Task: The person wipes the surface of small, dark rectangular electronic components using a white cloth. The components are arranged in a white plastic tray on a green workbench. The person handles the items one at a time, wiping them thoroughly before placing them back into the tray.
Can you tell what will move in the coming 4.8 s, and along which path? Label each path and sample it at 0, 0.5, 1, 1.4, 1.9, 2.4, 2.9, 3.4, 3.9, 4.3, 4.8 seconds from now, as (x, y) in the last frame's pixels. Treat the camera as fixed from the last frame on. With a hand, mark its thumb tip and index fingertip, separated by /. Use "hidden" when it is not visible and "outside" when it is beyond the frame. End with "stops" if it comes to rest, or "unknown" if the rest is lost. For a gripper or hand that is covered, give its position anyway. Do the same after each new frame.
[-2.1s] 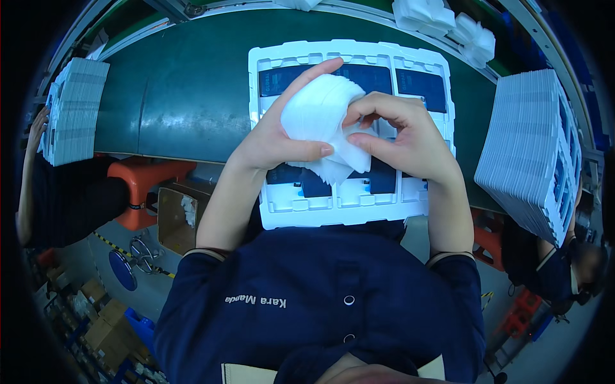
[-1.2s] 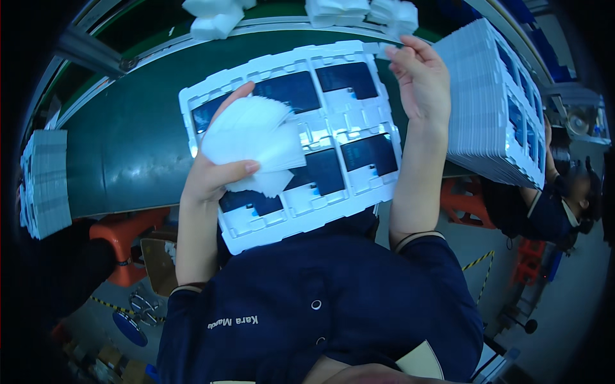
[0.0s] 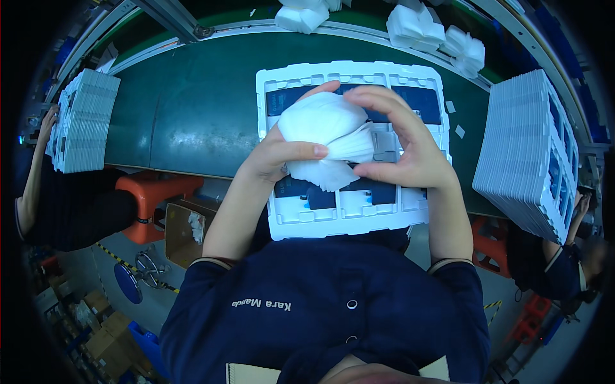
stack of white foam sheets: (325, 134) (329, 138) (327, 138) (326, 136) (338, 128) (383, 72) (338, 107) (326, 105) (322, 101) (333, 92) (312, 122)
thin white foam sheet: hidden hidden hidden hidden hidden hidden hidden (356, 103) (456, 63) (438, 68) (405, 71)
dark L-shaped battery: (360, 89) (360, 89) (360, 89) (360, 89) (360, 89) (360, 89) (360, 89) (360, 89) (360, 89) (378, 106) (374, 134)
left hand: (324, 152)/(333, 85) (332, 155)/(338, 87) (329, 148)/(335, 88) (320, 127)/(332, 83) (310, 134)/(319, 84) (359, 135)/(322, 46) (359, 93)/(355, 74) (343, 79)/(339, 62) (331, 105)/(330, 78) (335, 107)/(330, 88) (327, 132)/(323, 120)
right hand: (360, 172)/(354, 107) (349, 157)/(343, 104) (348, 161)/(345, 129) (349, 156)/(352, 127) (377, 140)/(371, 112) (404, 94)/(384, 74) (357, 113)/(349, 101) (359, 105)/(352, 108) (469, 82)/(463, 76) (456, 85)/(452, 77) (425, 82)/(425, 74)

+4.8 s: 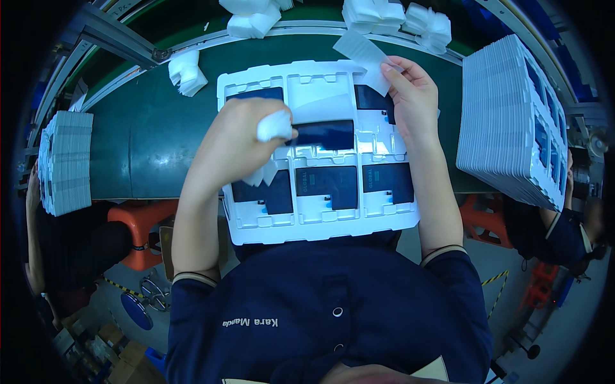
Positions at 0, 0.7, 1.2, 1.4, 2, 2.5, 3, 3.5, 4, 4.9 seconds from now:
stack of white foam sheets: (272, 130) (221, 97) (221, 166) (239, 131) (295, 77) (356, 88) (326, 142) (322, 110) (202, 97) (153, 163)
thin white foam sheet: (365, 58) (347, 65) (318, 84) (371, 42) (442, 57) (417, 66) (374, 92) (381, 91) hidden hidden
dark L-shaped battery: (325, 134) (293, 106) (283, 188) (300, 156) (328, 101) (326, 97) stops
dark L-shaped battery: (375, 100) (375, 100) (375, 100) (375, 100) (375, 100) (402, 101) (385, 172) (371, 137) (374, 96) (380, 82)
left hand: (289, 137)/(282, 125) (249, 111)/(245, 104) (250, 183)/(251, 170) (268, 152)/(266, 141) (302, 84)/(297, 70) (355, 100)/(348, 82) (335, 159)/(336, 144) (348, 132)/(343, 119) (184, 60)/(193, 48) (135, 152)/(138, 140)
right hand: (386, 66)/(386, 58) (376, 73)/(371, 58) (329, 85)/(319, 78) (379, 59)/(366, 47) (448, 77)/(443, 66) (441, 78)/(441, 68) (391, 97)/(395, 80) (382, 164)/(374, 138) (388, 114)/(376, 90) (558, 204)/(545, 189)

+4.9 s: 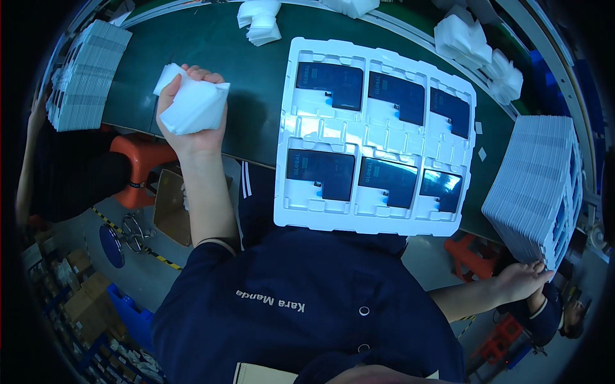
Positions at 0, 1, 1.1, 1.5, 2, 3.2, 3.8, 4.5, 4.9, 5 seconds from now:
stack of white foam sheets: (192, 101) (175, 111) (176, 111) (189, 110) (249, 123) (324, 172) (297, 174) (290, 168) (234, 202) (233, 204)
white plastic tray: (571, 187) (571, 203) (574, 201) (545, 175) (394, 134) (388, 131) stops
dark L-shaped battery: hidden hidden hidden (528, 185) (341, 166) hidden hidden (330, 170) (296, 206) (299, 211)
dark L-shaped battery: hidden hidden hidden (556, 222) (420, 172) (399, 186) stops
dark L-shaped battery: hidden hidden hidden (561, 234) (471, 170) (448, 183) stops
dark L-shaped battery: hidden hidden hidden (553, 110) (334, 74) stops
dark L-shaped battery: hidden hidden hidden (566, 143) (405, 79) (399, 86) stops
thin white foam sheet: hidden hidden hidden hidden hidden hidden (328, 178) (359, 149) (317, 170) (318, 169)
left hand: (175, 82)/(182, 70) (164, 88)/(170, 78) (165, 86)/(170, 77) (174, 84)/(184, 71) (274, 116)/(275, 88) (326, 146)/(337, 122) (305, 155)/(316, 122) (293, 178)/(291, 145) (264, 218)/(255, 197) (261, 222)/(253, 201)
right hand: (552, 276)/(544, 257) (570, 275)/(569, 254) (572, 266)/(574, 255) (527, 262)/(537, 239) (389, 228)/(390, 202) (405, 197)/(424, 166) (346, 172)/(342, 165) (392, 152)/(395, 142) (351, 167)/(350, 152) (348, 166)/(348, 153)

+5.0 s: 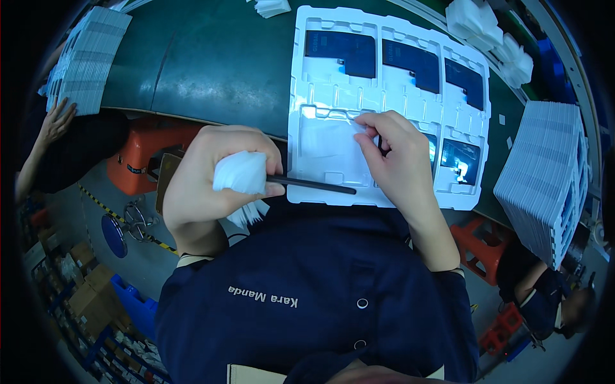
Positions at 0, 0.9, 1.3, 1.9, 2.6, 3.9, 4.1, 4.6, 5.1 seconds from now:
stack of white foam sheets: (240, 177) (327, 200) (303, 205) (325, 140) (341, 106) (359, 155) (362, 143) (325, 103) (395, 143)
dark L-shaped battery: (312, 184) (439, 101) (362, 129) hidden hidden (311, 103) stops
dark L-shaped battery: (432, 150) (432, 150) (432, 150) (432, 150) (432, 150) (412, 177) (418, 164) (407, 127) (405, 127)
thin white foam sheet: (332, 141) (341, 141) (320, 134) hidden hidden hidden hidden hidden hidden
thin white foam sheet: hidden hidden hidden hidden (386, 94) (413, 131) (410, 126) hidden hidden
left hand: (272, 197)/(263, 173) (318, 200)/(331, 161) (309, 217)/(324, 165) (333, 119)/(331, 88) (357, 72)/(356, 48) (369, 179)/(366, 151) (385, 176)/(379, 148) (361, 89)/(363, 57) (417, 124)/(415, 112)
right hand: (363, 139)/(363, 125) (427, 143)/(446, 111) (367, 176)/(369, 134) (368, 171)/(371, 131) (419, 114)/(417, 103) (450, 136)/(462, 128) (414, 194)/(428, 173) (413, 158)/(414, 126) (450, 155)/(471, 130)

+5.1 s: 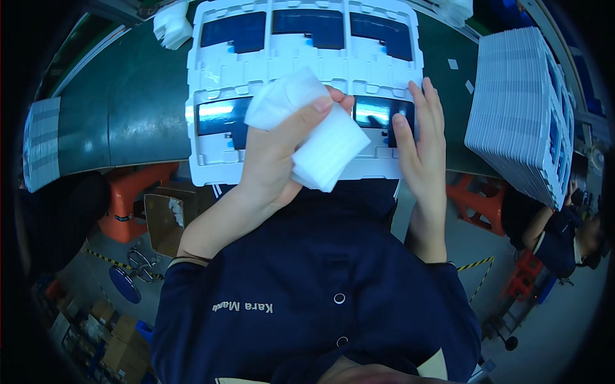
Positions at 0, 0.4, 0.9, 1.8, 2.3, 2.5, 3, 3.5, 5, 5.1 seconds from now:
stack of white foam sheets: (309, 130) (333, 135) (364, 131) (363, 114) (322, 180) (327, 174) (283, 105) (171, 97) (229, 60) (229, 53)
dark L-shaped battery: (334, 116) (337, 125) (340, 137) stops
dark L-shaped battery: (384, 115) (384, 115) (384, 115) (400, 129) (373, 189) (375, 183) (394, 116) (384, 115) (393, 128) (393, 128)
dark L-shaped battery: (236, 31) (236, 31) (236, 31) (236, 31) (236, 31) (236, 31) (236, 31) (236, 31) (236, 31) (243, 54)
thin white foam sheet: hidden (365, 146) (437, 110) (413, 86) (382, 114) (382, 116) hidden hidden hidden hidden
left hand: (324, 101)/(325, 88) (341, 108)/(353, 83) (353, 134)/(360, 96) (347, 127)/(351, 107) (316, 190)/(326, 168) (328, 186)/(331, 163) (326, 108)/(320, 89) (166, 73)/(180, 51) (230, 74)/(220, 48) (230, 71)/(220, 48)
right hand: (394, 120)/(413, 86) (383, 141)/(383, 127) (452, 120)/(456, 110) (430, 98)/(429, 85) (405, 108)/(403, 94) (408, 111)/(412, 91) (395, 156)/(400, 122) (395, 145)/(392, 111) (329, 5)/(331, 1) (331, 3)/outside

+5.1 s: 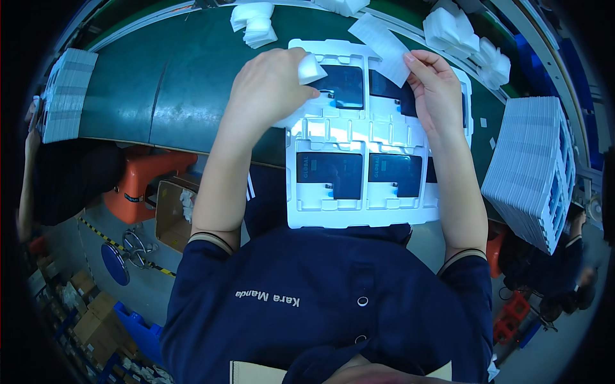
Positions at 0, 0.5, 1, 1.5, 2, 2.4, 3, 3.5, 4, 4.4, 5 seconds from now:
stack of white foam sheets: (308, 71) (237, 134) (269, 95) (235, 77) (346, 87) (359, 77) (332, 66) (336, 68) (376, 70) (338, 130) (353, 87)
dark L-shaped battery: (340, 83) (312, 148) (325, 118) (323, 78) hidden hidden hidden hidden hidden (347, 80) (347, 80)
dark L-shaped battery: (390, 89) (390, 89) (390, 89) (390, 89) (390, 89) (390, 89) (390, 89) (390, 89) (406, 91) (392, 159) (399, 115)
thin white foam sheet: (382, 46) (331, 78) (319, 72) hidden hidden hidden hidden hidden hidden hidden hidden
thin white foam sheet: hidden hidden hidden hidden (368, 97) (403, 59) (376, 74) (399, 53) (417, 64) (389, 88) (393, 81)
left hand: (307, 89)/(300, 63) (267, 155)/(267, 129) (302, 118)/(298, 105) (243, 50)/(247, 35) (358, 57)/(364, 53) (377, 48)/(374, 40) (349, 38)/(349, 27) (365, 52)/(360, 36) (369, 86)/(363, 66) (343, 144)/(348, 132) (378, 102)/(376, 88)
right hand: (409, 55)/(409, 51) (354, 75)/(353, 69) (350, 140)/(336, 104) (335, 102)/(329, 73) (385, 84)/(383, 69) (424, 73)/(417, 69) (404, 81)/(390, 80) (428, 71)/(420, 66) (435, 67)/(432, 58) (407, 77)/(403, 70) (411, 138)/(410, 106)

